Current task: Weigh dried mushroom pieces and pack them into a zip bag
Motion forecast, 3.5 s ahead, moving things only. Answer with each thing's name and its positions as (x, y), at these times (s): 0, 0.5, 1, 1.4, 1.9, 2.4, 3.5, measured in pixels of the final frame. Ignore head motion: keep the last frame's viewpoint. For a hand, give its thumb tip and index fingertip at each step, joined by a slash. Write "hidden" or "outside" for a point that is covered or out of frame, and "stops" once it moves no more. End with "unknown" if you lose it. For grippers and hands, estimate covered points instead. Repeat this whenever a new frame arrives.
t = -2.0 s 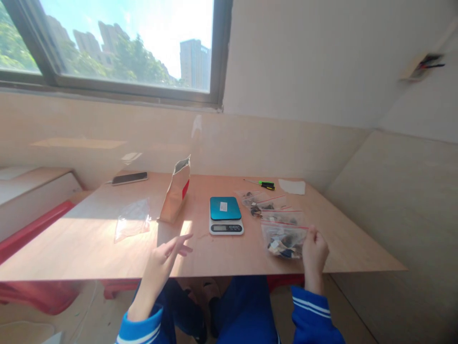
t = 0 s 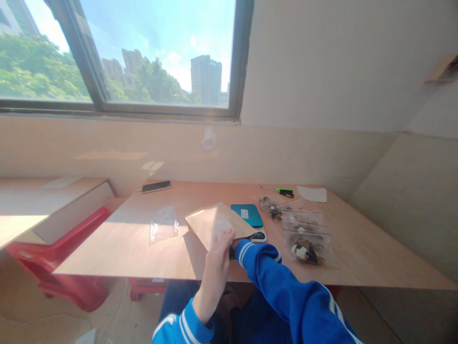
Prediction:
brown kraft paper pouch: (217, 225) (212, 218) (212, 218) (206, 213) (210, 206) (211, 208) (207, 206)
handful of dried mushroom pieces: hidden hidden hidden (220, 205) (253, 199) (242, 214) (247, 214)
left hand: (229, 244)/(237, 233) (219, 220)/(225, 214) (215, 208)/(215, 204) (212, 197)/(213, 196) (210, 189)/(208, 188) (208, 193)/(208, 193) (201, 193)/(201, 191)

